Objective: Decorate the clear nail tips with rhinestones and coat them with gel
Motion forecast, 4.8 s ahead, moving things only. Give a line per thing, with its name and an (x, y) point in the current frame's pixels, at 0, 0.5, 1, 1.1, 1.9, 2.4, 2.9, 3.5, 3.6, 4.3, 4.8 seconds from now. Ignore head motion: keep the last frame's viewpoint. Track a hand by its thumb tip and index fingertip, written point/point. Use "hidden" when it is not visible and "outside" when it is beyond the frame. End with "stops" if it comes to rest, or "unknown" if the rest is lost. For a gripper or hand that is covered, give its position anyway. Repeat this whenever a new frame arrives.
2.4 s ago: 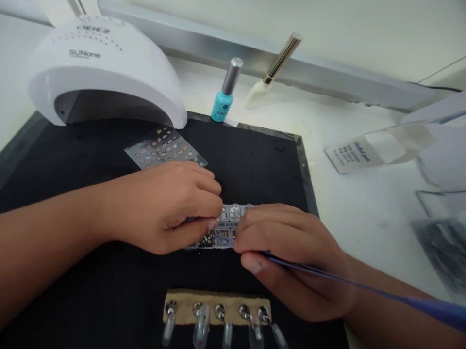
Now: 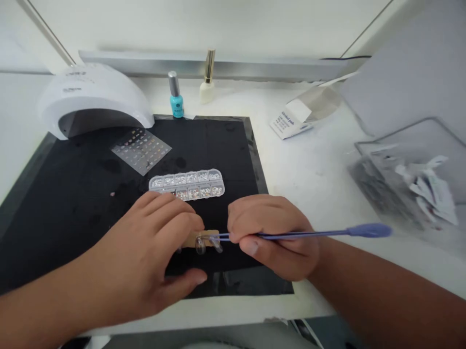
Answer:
long blue tweezers: (299, 235) (304, 241) (303, 242) (303, 242) (302, 242) (307, 208) (307, 204) (307, 204) (307, 204) (280, 206) (270, 219)
left hand: (233, 256)/(235, 239) (223, 255)/(229, 250) (222, 256)/(237, 246) (222, 255)/(239, 244) (223, 253)/(236, 244) (224, 253)/(238, 243) (226, 253)/(239, 243) (222, 254)/(237, 244) (222, 256)/(237, 245) (207, 189)/(206, 191) (205, 177)/(209, 180)
right hand: (275, 242)/(271, 254) (271, 243)/(268, 256) (271, 246)/(268, 256) (272, 246)/(267, 255) (269, 242)/(267, 255) (286, 216)/(283, 226) (284, 209)/(279, 219) (285, 209)/(279, 219) (286, 209)/(279, 219) (277, 206)/(267, 210) (246, 216)/(241, 219)

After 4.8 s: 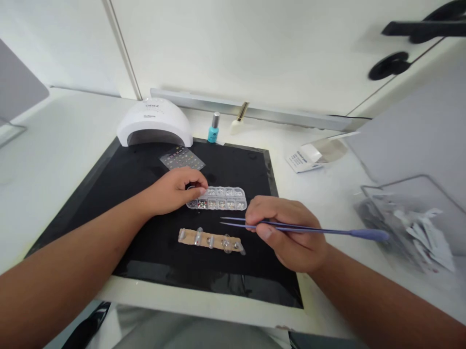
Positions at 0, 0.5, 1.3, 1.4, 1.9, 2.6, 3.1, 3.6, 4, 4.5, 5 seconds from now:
long blue tweezers: (302, 229) (259, 197) (276, 202) (276, 202) (274, 202) (275, 202) (271, 196) (308, 230) (322, 272) stops
left hand: (240, 191)/(240, 194) (242, 190)/(241, 199) (243, 192)/(241, 202) (242, 192)/(241, 202) (242, 192)/(240, 202) (242, 192)/(239, 202) (241, 192)/(241, 200) (240, 193)/(236, 198) (239, 198)/(240, 195) (244, 255)/(256, 269) (248, 254)/(253, 268)
right hand: (284, 224)/(279, 227) (252, 196)/(257, 208) (254, 200)/(255, 208) (253, 199)/(254, 208) (250, 200)/(252, 209) (251, 200)/(252, 208) (256, 198)/(258, 206) (294, 231)/(288, 240) (311, 272)/(302, 279) (309, 273)/(296, 273) (306, 270)/(293, 273)

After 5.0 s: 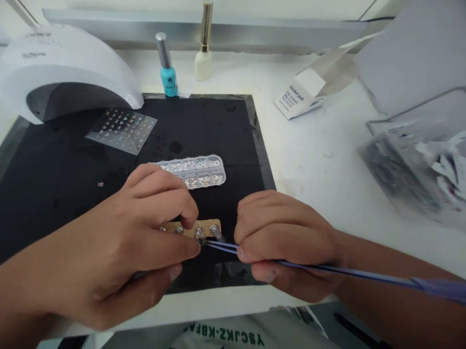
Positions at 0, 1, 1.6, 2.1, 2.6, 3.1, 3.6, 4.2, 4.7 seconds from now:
long blue tweezers: (320, 268) (324, 271) (324, 268) (323, 269) (331, 213) (332, 214) (331, 206) (331, 205) (344, 196)
left hand: (210, 250)/(222, 266) (209, 250)/(221, 263) (209, 245)/(220, 262) (208, 245)/(220, 260) (212, 247)/(234, 259) (213, 247)/(230, 257) (198, 231)/(226, 244) (205, 236)/(234, 249) (178, 193)/(181, 195)
right hand: (291, 272)/(276, 265) (290, 274)/(274, 265) (292, 276)/(277, 268) (290, 280)/(276, 268) (306, 224)/(297, 230) (304, 224)/(292, 231) (306, 219)/(296, 223) (307, 215)/(296, 225) (316, 204)/(302, 216)

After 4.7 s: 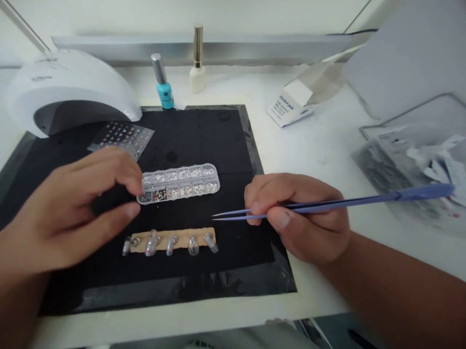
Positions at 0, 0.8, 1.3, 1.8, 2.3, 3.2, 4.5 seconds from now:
long blue tweezers: (324, 205) (241, 179) (225, 178) (234, 177) (236, 179) (235, 179) (236, 183)
left hand: (171, 202)/(174, 204) (194, 178)/(192, 184) (195, 172)/(191, 186) stops
right hand: (299, 212)/(287, 223) (211, 196)/(224, 219) (205, 181)/(212, 194) (204, 184)/(210, 194) stops

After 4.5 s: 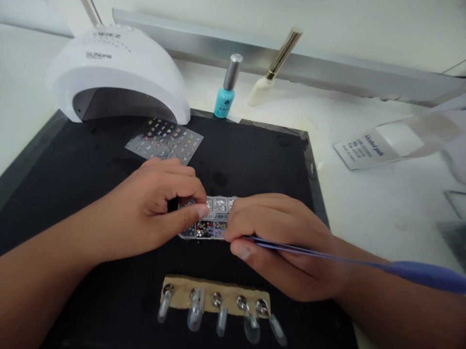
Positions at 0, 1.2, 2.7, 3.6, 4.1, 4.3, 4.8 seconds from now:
left hand: (241, 204)/(233, 220) (238, 208)/(230, 212) outside outside outside outside (221, 223)/(216, 241)

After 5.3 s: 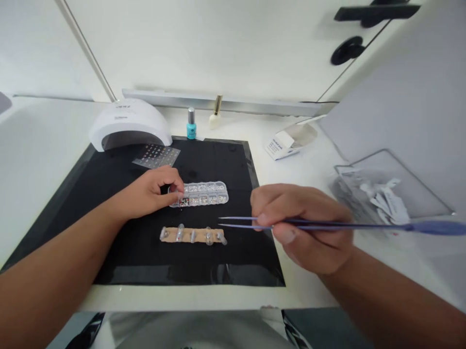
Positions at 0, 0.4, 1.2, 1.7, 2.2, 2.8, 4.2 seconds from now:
long blue tweezers: (335, 226) (244, 191) (249, 191) (247, 192) (244, 195) (245, 195) (245, 188)
right hand: (298, 231)/(292, 236) (235, 193)/(241, 204) (235, 188)/(237, 198) (230, 189)/(236, 200) (228, 190)/(235, 202) (230, 191)/(236, 202) (226, 191)/(234, 201)

